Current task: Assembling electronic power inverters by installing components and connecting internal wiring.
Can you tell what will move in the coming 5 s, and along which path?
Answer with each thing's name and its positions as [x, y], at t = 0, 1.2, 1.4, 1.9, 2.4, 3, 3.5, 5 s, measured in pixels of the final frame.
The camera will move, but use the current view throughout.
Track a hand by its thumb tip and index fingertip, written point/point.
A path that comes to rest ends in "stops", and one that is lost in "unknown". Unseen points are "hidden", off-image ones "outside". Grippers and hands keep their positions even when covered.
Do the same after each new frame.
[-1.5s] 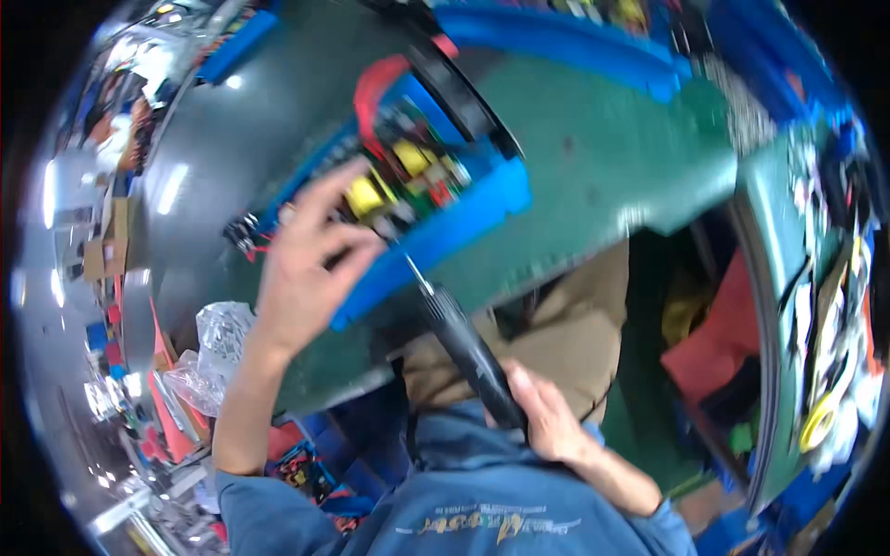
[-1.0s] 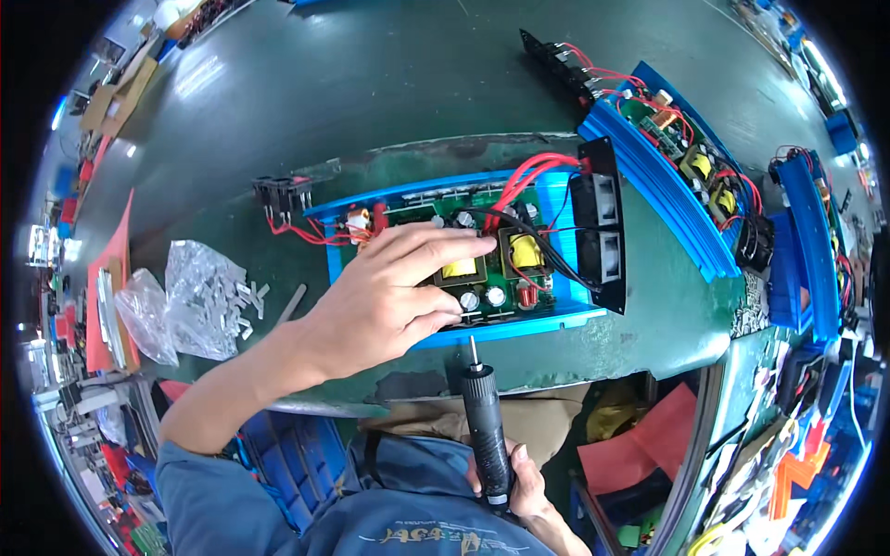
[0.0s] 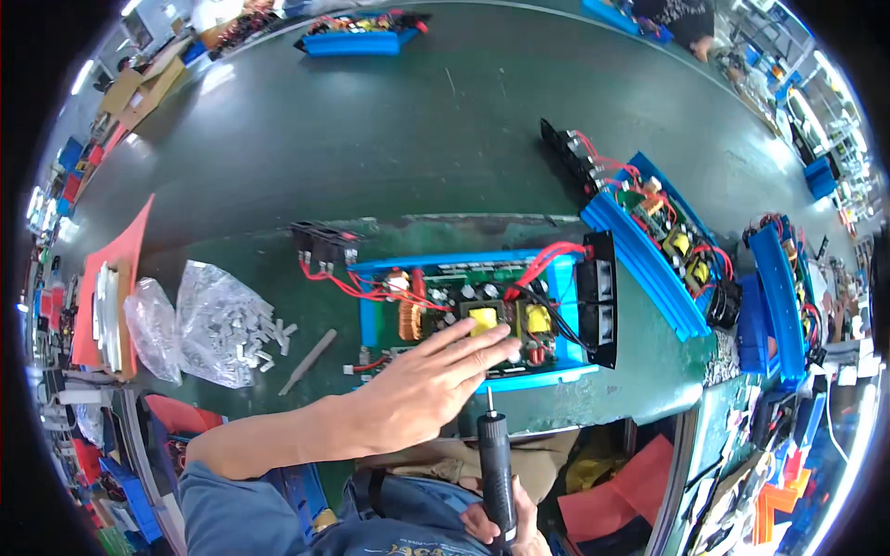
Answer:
black electric screwdriver: [496, 470] hidden hidden hidden [642, 356] [643, 355] [601, 415] [465, 468]
blue open power inverter: [359, 36] [332, 43] [329, 42] [542, 32] [647, 72] [647, 72] hidden hidden
left hand: [462, 394]/[491, 369] [319, 41]/[321, 60] [321, 39]/[315, 56] [538, 35]/[540, 40] [527, 90]/[527, 77] [427, 402]/[414, 392] [269, 340]/[264, 330] [438, 380]/[436, 364]
right hand: [521, 479]/[457, 486] [571, 422]/[585, 411] [567, 433]/[578, 424] [562, 440]/[573, 425] [574, 405]/[575, 396] [640, 395]/[666, 372] [569, 459]/[596, 442] [455, 515]/[470, 487]

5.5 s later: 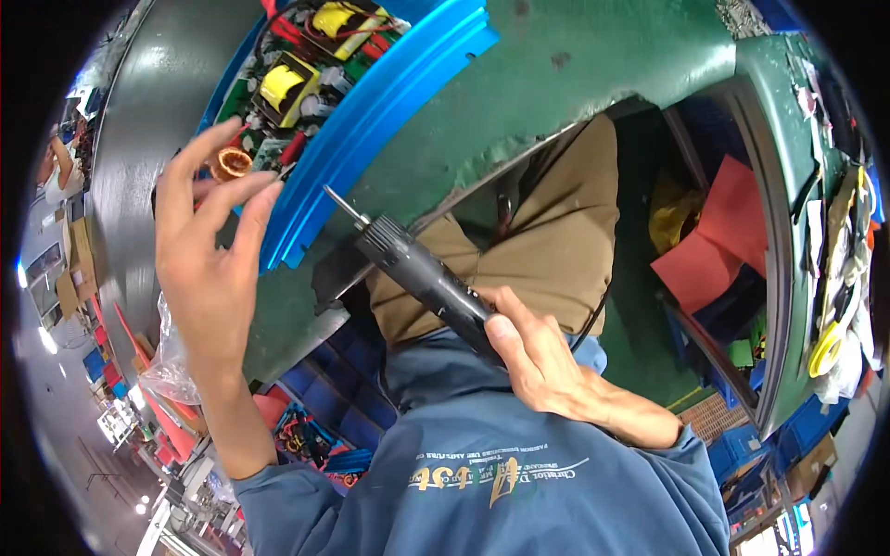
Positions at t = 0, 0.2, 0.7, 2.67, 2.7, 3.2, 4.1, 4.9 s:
black electric screwdriver: [428, 282] [416, 280] [431, 292] [469, 282] [471, 281] [458, 300] [400, 299] [440, 314]
left hand: [263, 194]/[259, 178] [261, 188]/[260, 175] [276, 201]/[274, 188] [206, 321]/[208, 320] [204, 316]/[204, 315] [236, 226]/[227, 220] [254, 224]/[251, 212] [281, 235]/[280, 222]
right hand: [490, 317]/[469, 298] [481, 315]/[462, 293] [489, 298]/[453, 332] [510, 307]/[492, 294] [512, 306]/[493, 293] [500, 328]/[485, 308] [458, 328]/[438, 303] [488, 296]/[439, 341]

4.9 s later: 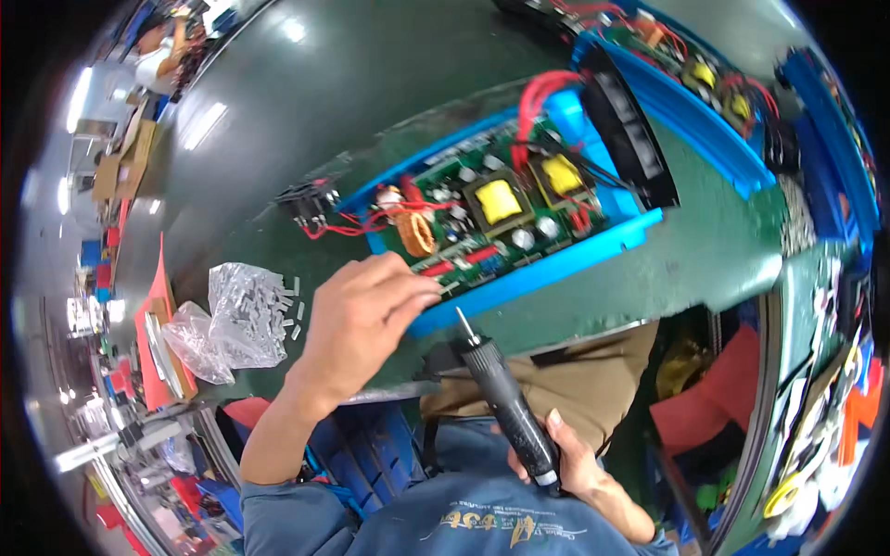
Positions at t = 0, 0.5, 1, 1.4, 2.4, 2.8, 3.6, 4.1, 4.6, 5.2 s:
black electric screwdriver: [508, 407] [521, 407] [527, 412] [521, 421] [571, 402] [591, 413] [725, 271] [711, 183] [719, 177] [722, 196]
blue open power inverter: [501, 211] [501, 211] [462, 210] [475, 202] [187, 157] stops
blue open power inverter: [688, 97] [688, 97] [688, 97] [688, 97] [688, 97] [676, 78] [499, 199] [458, 221] stops
black end panel with two fans: [780, 145] [780, 145] [780, 145] [780, 145] [780, 145] [780, 145] [389, 319] [319, 285] [311, 279] [311, 240]
left hand: [419, 301]/[423, 289] [422, 303]/[429, 287] [409, 330]/[431, 294] [416, 341]/[436, 301] [450, 68]/[429, 57] [700, 97]/[694, 145] [404, 183]/[400, 173] [377, 185]/[385, 175] [268, 243]/[261, 224] [334, 266]/[293, 222]
right hand: [554, 406]/[491, 426] [564, 414]/[499, 434] [567, 418]/[507, 432] [552, 418]/[498, 440] [598, 440]/[577, 416] [611, 449]/[596, 422] [722, 332]/[713, 315] [708, 230]/[731, 199] [731, 220]/[747, 195] [446, 309]/[421, 276]

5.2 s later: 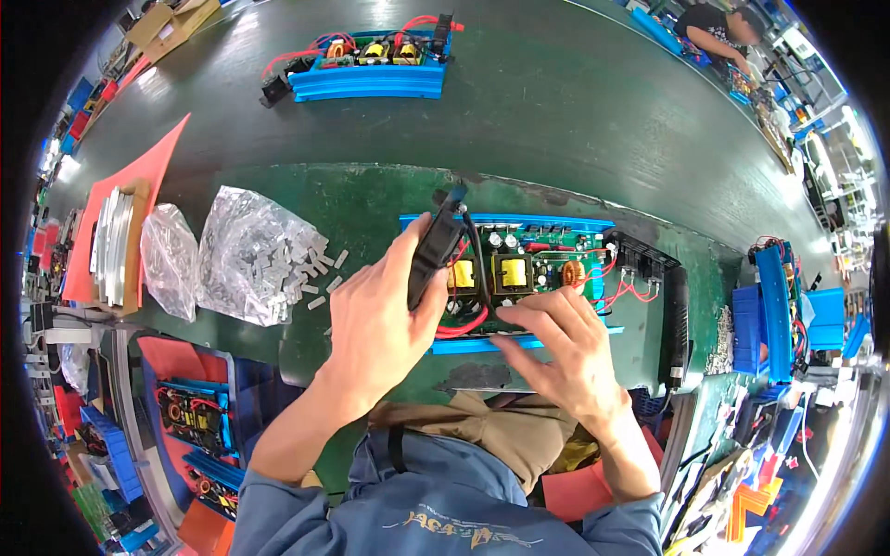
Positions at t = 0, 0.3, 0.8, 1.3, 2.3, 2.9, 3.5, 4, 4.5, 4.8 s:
black electric screwdriver: [676, 322] [676, 322] [676, 322] [676, 322] [676, 322] [676, 322] [676, 322] [676, 322] [658, 340] [573, 413]
metal tweezers: [357, 307] [357, 307] [357, 307] [315, 302] [366, 391] [411, 358] [484, 352] [495, 354] [471, 326] [461, 311]
black end panel with two fans: [437, 246] [465, 235] [494, 211] [424, 236] stops
left hand: [436, 275]/[421, 221] [461, 260]/[443, 205] [390, 341]/[381, 322] [293, 333]/[287, 321] [363, 389]/[357, 380] [407, 355]/[404, 342] [481, 363]/[485, 343] [498, 366]/[497, 349] [476, 327]/[480, 317] [472, 312]/[477, 299]
right hand: [501, 343]/[508, 315] [473, 322]/[507, 287] [509, 278]/[523, 279] [382, 377]/[381, 367] [447, 390]/[445, 375] [493, 393]/[498, 380] [547, 383]/[538, 369] [557, 378]/[555, 363] [641, 380]/[673, 364] [535, 464]/[552, 439]

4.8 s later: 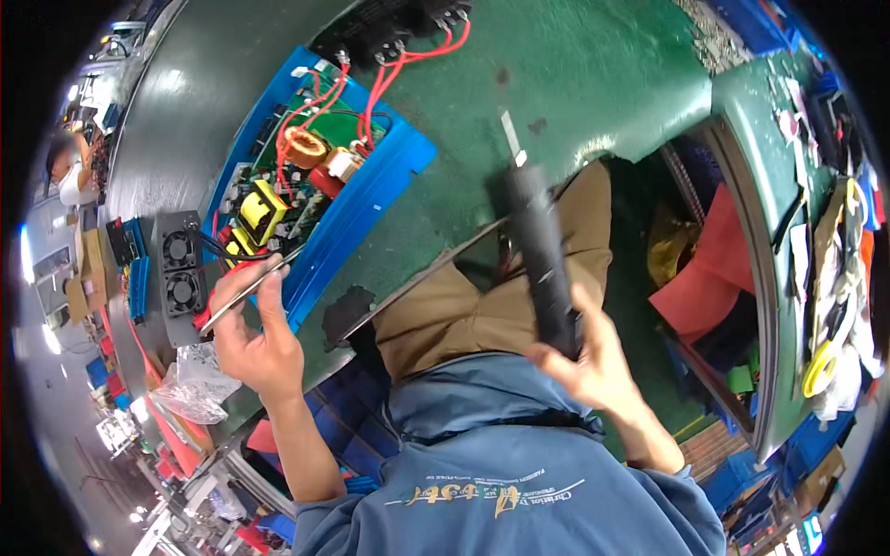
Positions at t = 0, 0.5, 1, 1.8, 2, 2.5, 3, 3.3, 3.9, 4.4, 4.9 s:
black electric screwdriver: [540, 253] [423, 336] [414, 326] [455, 337] [455, 339] [452, 340] [455, 342] [454, 339] [466, 360] [456, 353] [436, 342]
blue open power inverter: [303, 188] [303, 188] [303, 188] [303, 188] [303, 188] [303, 188] [342, 198] [348, 202] [351, 231] [303, 194] [303, 194]
metal tweezers: [248, 291] [246, 284] [245, 280] [283, 295] [281, 306] [221, 345] hidden hidden hidden hidden [298, 69]
left hand: [263, 277]/[253, 266] [262, 272]/[249, 260] [262, 266]/[249, 255] [310, 275]/[282, 260] [314, 278]/[282, 262] [246, 317]/[252, 298] [303, 337]/[278, 330] [313, 335]/[290, 335] [311, 377]/[299, 367] [270, 397]/[249, 381] [285, 88]/[297, 77]
right hand: [526, 353]/[539, 303] [448, 395]/[451, 336] [461, 368]/[444, 336] [506, 343]/[465, 366] [511, 347]/[469, 364] [468, 397]/[460, 370] [465, 396]/[460, 372] [467, 397]/[467, 379] [485, 413]/[486, 370] [472, 410]/[474, 366] [450, 399]/[447, 368]

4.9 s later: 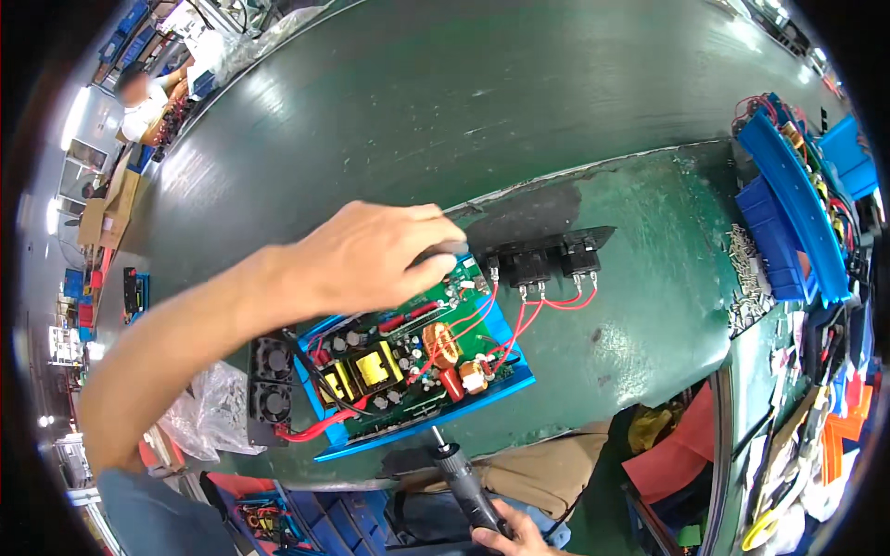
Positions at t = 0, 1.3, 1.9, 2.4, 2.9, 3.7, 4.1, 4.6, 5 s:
black electric screwdriver: [469, 492] [487, 490] [488, 496] [485, 504] [538, 487] [575, 459] [575, 457] [453, 494] [428, 490]
metal tweezers: [448, 247] [442, 193] [427, 468] [427, 476] hidden hidden [299, 429] [299, 429] hidden
left hand: [437, 269]/[442, 251] [439, 256]/[426, 229] [410, 445]/[409, 414] [399, 449]/[407, 418] [337, 468]/[311, 452] [309, 452]/[298, 446] [271, 419]/[262, 408] [266, 412]/[262, 402] [321, 412]/[327, 400]
right hand: [470, 534]/[466, 509] [476, 533]/[472, 511] [499, 526]/[479, 507] [516, 503]/[456, 517] [543, 521]/[522, 499] [558, 495]/[550, 468] [564, 490]/[555, 460] [467, 536]/[471, 507] [457, 521]/[452, 498]

